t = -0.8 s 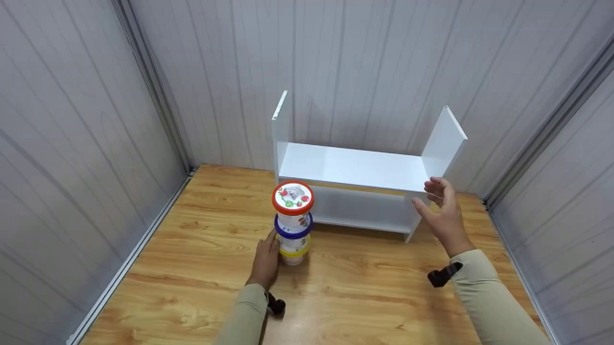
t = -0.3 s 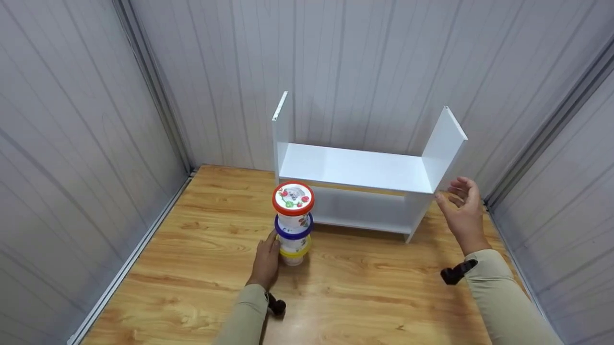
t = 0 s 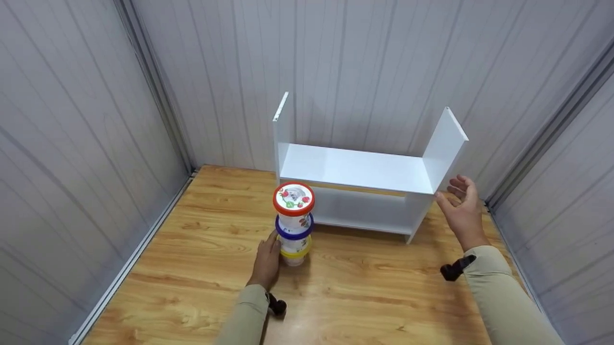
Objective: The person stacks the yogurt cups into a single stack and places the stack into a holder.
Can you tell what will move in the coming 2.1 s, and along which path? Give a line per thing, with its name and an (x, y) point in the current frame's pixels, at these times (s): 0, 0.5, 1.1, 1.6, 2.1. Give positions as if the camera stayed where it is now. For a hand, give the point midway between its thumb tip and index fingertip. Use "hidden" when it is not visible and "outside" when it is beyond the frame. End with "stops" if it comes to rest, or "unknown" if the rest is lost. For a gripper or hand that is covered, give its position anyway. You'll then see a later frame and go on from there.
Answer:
left hand: (278, 230) (277, 231) (280, 232) (287, 235) (289, 235)
right hand: (444, 181) (435, 179) (430, 181) stops

